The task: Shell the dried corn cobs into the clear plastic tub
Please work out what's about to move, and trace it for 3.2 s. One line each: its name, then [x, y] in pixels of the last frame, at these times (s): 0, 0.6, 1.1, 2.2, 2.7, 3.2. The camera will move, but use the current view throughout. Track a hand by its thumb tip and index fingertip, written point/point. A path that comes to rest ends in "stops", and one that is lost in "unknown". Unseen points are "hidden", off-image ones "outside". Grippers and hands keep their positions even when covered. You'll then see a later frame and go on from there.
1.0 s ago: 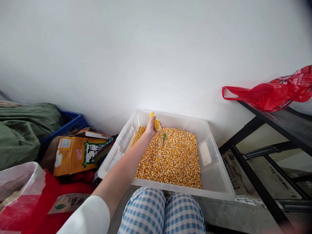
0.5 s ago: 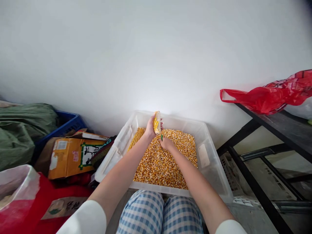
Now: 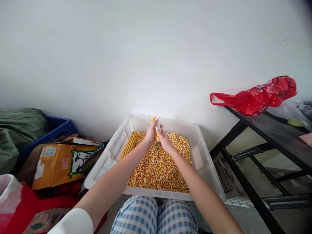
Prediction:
right hand: [158, 129]/[155, 132] [160, 130]/[155, 134] [161, 130]/[155, 132] [157, 134]/[155, 139] [160, 131]/[155, 136] [162, 129]/[155, 135]

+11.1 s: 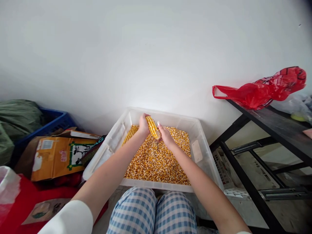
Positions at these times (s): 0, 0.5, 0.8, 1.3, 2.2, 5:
partly shelled yellow corn cob: [153, 127] [154, 129] [153, 129] [156, 132] [160, 133] [161, 135]
left hand: [148, 115]/[149, 117] [151, 117]/[151, 118] [150, 117]/[151, 119] [156, 119]/[158, 121] [159, 120]/[160, 121] [159, 119]/[162, 122]

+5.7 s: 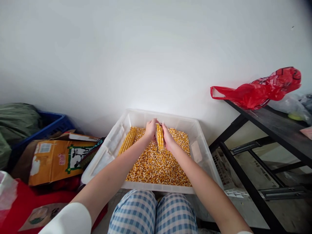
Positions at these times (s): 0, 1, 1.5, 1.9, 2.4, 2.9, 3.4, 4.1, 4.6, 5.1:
partly shelled yellow corn cob: [160, 136] [159, 135] [158, 134] [155, 131] [162, 136] [161, 138] [155, 131] [151, 128] [149, 125] [151, 129]
left hand: [158, 119]/[159, 124] [157, 116]/[158, 123] [152, 115]/[155, 122] [149, 114]/[150, 120] [161, 117]/[162, 124] [159, 118]/[161, 126] [149, 115]/[150, 119] [145, 115]/[146, 118] [140, 114]/[142, 117] [142, 114]/[142, 117]

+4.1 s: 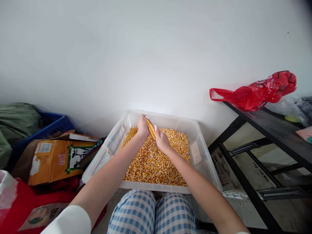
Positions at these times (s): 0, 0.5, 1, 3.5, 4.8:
right hand: [156, 128]/[153, 136] [155, 129]/[151, 129] [160, 127]/[154, 133] [150, 133]/[151, 136] [154, 132]/[154, 138]

